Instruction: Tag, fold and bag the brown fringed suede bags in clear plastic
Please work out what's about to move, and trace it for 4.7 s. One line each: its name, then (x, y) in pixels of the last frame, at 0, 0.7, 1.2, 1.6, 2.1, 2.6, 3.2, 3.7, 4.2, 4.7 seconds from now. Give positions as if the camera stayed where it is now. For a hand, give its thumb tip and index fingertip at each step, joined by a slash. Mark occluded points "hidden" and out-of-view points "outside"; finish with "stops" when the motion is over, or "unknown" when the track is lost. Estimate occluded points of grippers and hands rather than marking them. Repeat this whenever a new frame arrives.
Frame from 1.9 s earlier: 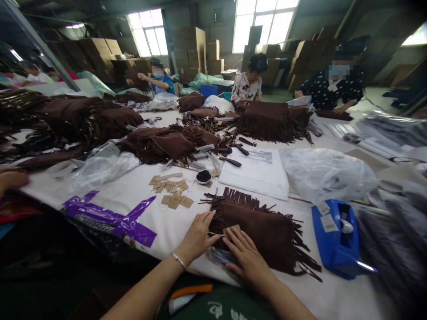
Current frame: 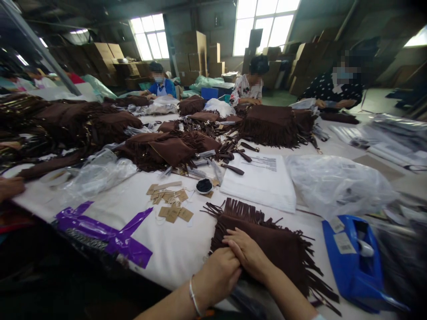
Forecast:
brown fringed suede bag: (264, 249) (265, 248) (264, 249) (259, 242) (256, 243) (264, 248) (252, 249) (253, 247) (252, 245) (253, 251)
left hand: (240, 269)/(246, 268) (226, 204)/(225, 203) (237, 252)/(246, 238) (260, 267)/(272, 253) (286, 282)/(302, 275) (292, 298)/(312, 290) (214, 211)/(213, 212) (242, 203)/(243, 217) (257, 211)/(261, 218) (252, 277)/(262, 268)
right hand: (228, 242)/(221, 242) (232, 247)/(225, 247) (251, 250)/(241, 242) (303, 286)/(286, 270) (333, 297)/(293, 286) unknown

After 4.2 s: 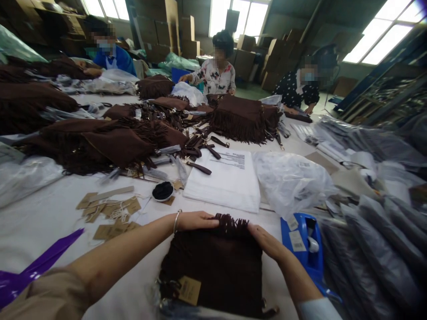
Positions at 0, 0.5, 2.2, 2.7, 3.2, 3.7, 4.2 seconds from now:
brown fringed suede bag: (213, 265) (214, 274) hidden hidden (212, 275) stops
large clear plastic bag: (223, 179) (223, 179) (231, 178) (233, 184) (237, 192) (232, 202) (233, 199)
left hand: (219, 227)/(224, 232) (207, 318)/(220, 301) (211, 176)/(210, 178) unknown
right hand: (245, 226)/(235, 228) (266, 310)/(240, 300) unknown

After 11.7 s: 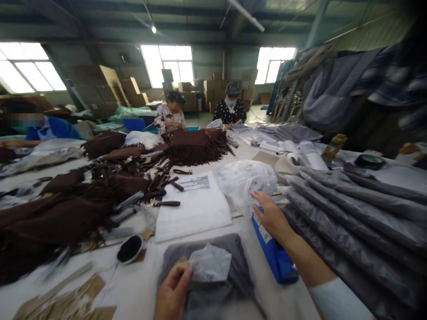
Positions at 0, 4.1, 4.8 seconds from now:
brown fringed suede bag: (206, 277) (206, 280) (208, 294)
right hand: (250, 208)/(248, 198) outside/(276, 311) outside

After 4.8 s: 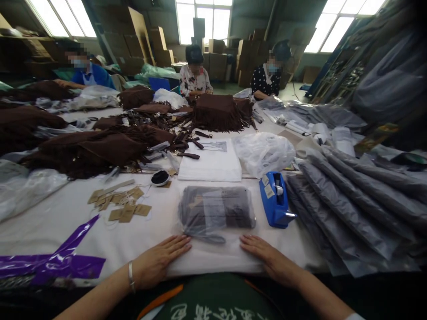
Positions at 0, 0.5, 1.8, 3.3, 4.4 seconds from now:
left hand: (165, 268)/(191, 248) (171, 265)/(183, 249) (207, 215)/(203, 216) (205, 215)/(203, 216) (212, 220)/(213, 207)
right hand: (268, 263)/(242, 247) (260, 264)/(249, 245) (302, 218)/(295, 215) (276, 224)/(287, 207) (227, 228)/(220, 212)

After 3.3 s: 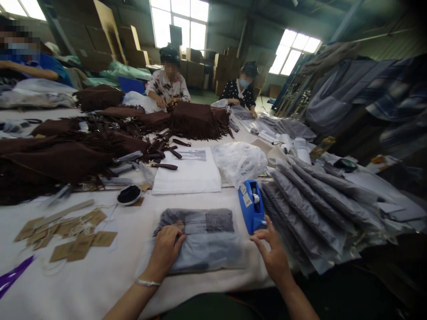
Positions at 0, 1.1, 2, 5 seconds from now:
brown fringed suede bag: (197, 236) (191, 236) (189, 240) hidden
large clear plastic bag: (197, 240) (191, 240) (189, 244) hidden
left hand: (184, 235)/(181, 237) (191, 243)/(192, 228) (186, 248)/(188, 245) (61, 192)/(60, 189)
right hand: (255, 235)/(264, 217) (207, 249)/(199, 233) (195, 249)/(196, 249) unknown

